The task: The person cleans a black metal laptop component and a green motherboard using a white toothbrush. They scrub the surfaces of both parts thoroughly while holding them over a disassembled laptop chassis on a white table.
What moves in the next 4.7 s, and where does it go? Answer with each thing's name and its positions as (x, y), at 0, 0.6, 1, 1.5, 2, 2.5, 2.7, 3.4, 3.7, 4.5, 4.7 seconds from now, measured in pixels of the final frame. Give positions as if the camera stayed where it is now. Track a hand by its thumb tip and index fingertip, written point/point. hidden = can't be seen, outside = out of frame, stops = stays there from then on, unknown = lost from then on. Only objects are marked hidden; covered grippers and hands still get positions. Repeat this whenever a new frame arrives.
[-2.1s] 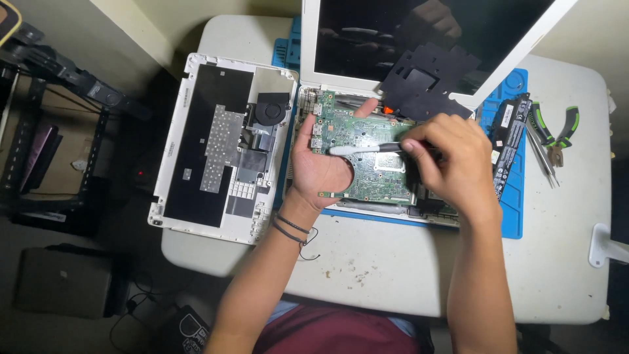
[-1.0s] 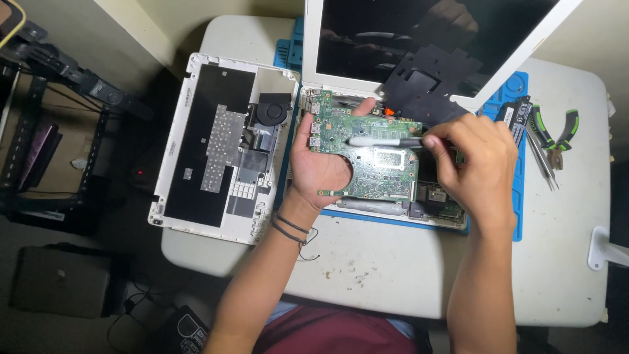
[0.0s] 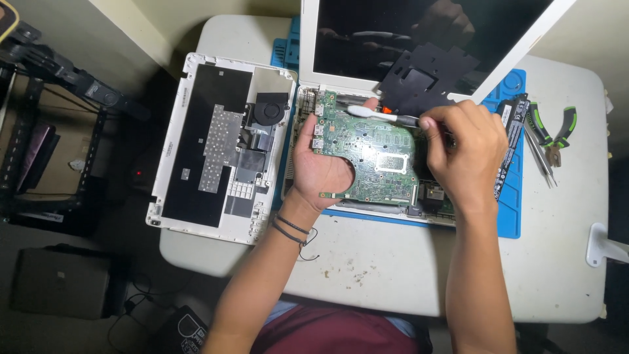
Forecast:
green laptop motherboard: (370, 153) (365, 151) (364, 149) (361, 151) (357, 145) (351, 144) (347, 141) (346, 141) stops
white toothbrush with dark grip: (398, 119) (402, 133) (403, 131) (387, 135) (398, 146) (402, 137) (386, 150) (380, 147) (401, 129) (374, 156) (407, 135)
left hand: (311, 107)/(371, 100) (311, 112)/(372, 96) (308, 109)/(372, 99) (305, 106)/(376, 93) (297, 108)/(365, 90) (293, 110)/(374, 95) (283, 107)/(365, 90) (277, 112)/(362, 87) (277, 115)/(362, 85) (281, 109)/(367, 88) (272, 110)/(361, 85)
right hand: (422, 115)/(427, 123) (428, 126)/(430, 134) (437, 121)/(435, 134) (414, 126)/(415, 137) (420, 135)/(427, 143) (435, 126)/(434, 142) (413, 138)/(417, 150) (406, 137)/(410, 147) (436, 121)/(433, 134) (399, 143)/(403, 153) (444, 124)/(443, 139)

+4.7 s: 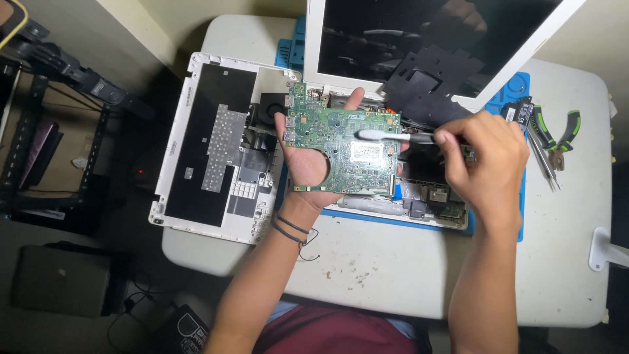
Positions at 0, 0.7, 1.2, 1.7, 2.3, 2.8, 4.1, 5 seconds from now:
white toothbrush with dark grip: (411, 138) (422, 125) (387, 142) (410, 154) (381, 174) (398, 156) (363, 173) (397, 175)
left hand: (277, 110)/(365, 87) (283, 116)/(369, 89) (289, 112)/(377, 93) (276, 114)/(362, 87) (288, 125)/(364, 91) (282, 116)/(363, 92) (289, 109)/(363, 97) (282, 117)/(365, 100)
right hand: (447, 127)/(447, 142) (460, 123)/(459, 137) (414, 134)/(416, 144) (442, 143)/(442, 154) (398, 160)/(407, 165) (427, 143)/(429, 156) (382, 160)/(388, 163) (419, 162)/(423, 170)

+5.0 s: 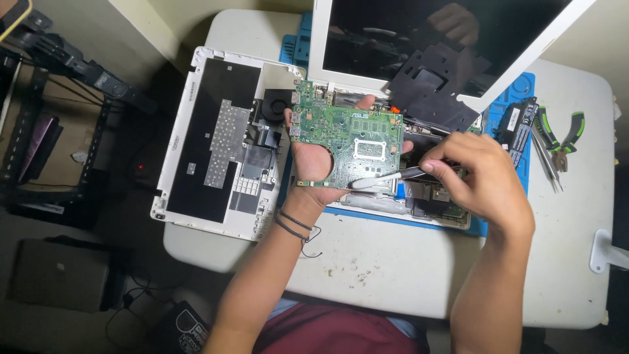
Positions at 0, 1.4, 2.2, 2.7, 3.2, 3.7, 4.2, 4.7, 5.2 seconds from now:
white toothbrush with dark grip: (402, 174) (411, 142) (401, 159) (414, 170) (398, 161) (390, 144) (363, 154) (361, 156) (353, 152)
left hand: (288, 113)/(372, 98) (313, 101)/(379, 98) (309, 103)/(378, 94) (296, 102)/(371, 94) (311, 102)/(374, 97) (307, 101)/(374, 95) (309, 109)/(371, 98) (310, 130)/(374, 100) (322, 113)/(373, 106)
right hand: (425, 161)/(428, 169) (441, 134)/(441, 145) (425, 146)/(427, 158) (441, 155)/(441, 165) (424, 148)/(425, 157) (412, 145)/(414, 141) (376, 180)/(381, 166) (381, 183)/(384, 177) (379, 189)/(374, 183)

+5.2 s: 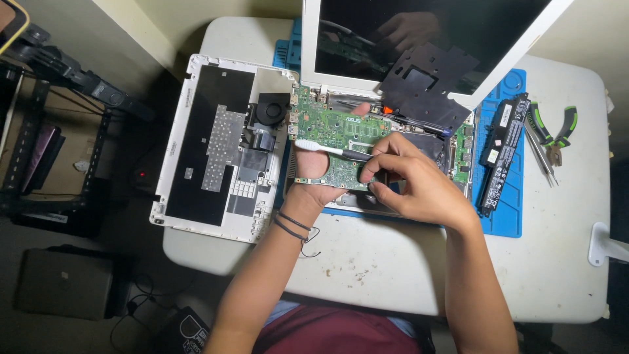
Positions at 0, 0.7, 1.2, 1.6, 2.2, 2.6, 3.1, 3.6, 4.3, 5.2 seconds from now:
left hand: (314, 115)/(364, 107) (315, 114)/(366, 108) (319, 115)/(366, 107) (310, 112)/(364, 103) (311, 114)/(365, 106) (307, 113)/(366, 105) (304, 113)/(360, 103) (299, 111)/(355, 100) (303, 111)/(357, 101) (309, 109)/(355, 99)
right hand: (372, 188)/(366, 182) (363, 186)/(369, 180) (367, 182)/(376, 182) (376, 181)/(381, 175) (372, 181)/(380, 178) (373, 182)/(378, 177) (376, 183)/(383, 183) (375, 185)/(383, 184) (376, 185)/(382, 185) (363, 182)/(375, 182)

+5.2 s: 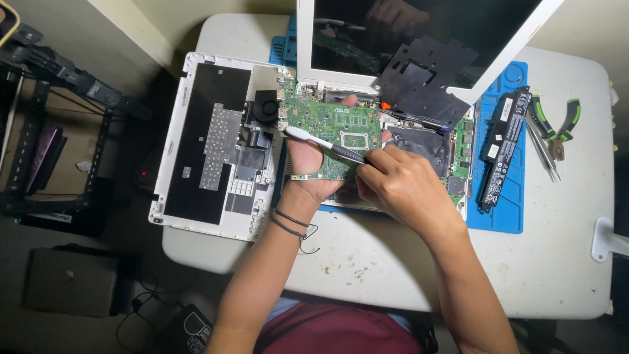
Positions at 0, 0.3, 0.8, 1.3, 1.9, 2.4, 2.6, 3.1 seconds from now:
white toothbrush with dark grip: (333, 148) (333, 148) (385, 108) (403, 173) (410, 175) (394, 173) (409, 174) (413, 172)
left hand: (305, 107)/(352, 96) (302, 103)/(349, 91) (283, 106)/(342, 90) (281, 103)/(342, 93) (294, 100)/(348, 98) (299, 99)/(352, 99) stops
right hand: (361, 179)/(373, 179) (361, 181)/(372, 179) (406, 149)/(394, 144) (429, 166)/(411, 164) (434, 175)/(421, 171) (417, 170)/(407, 173) (433, 174)/(422, 172) (437, 174)/(427, 175)

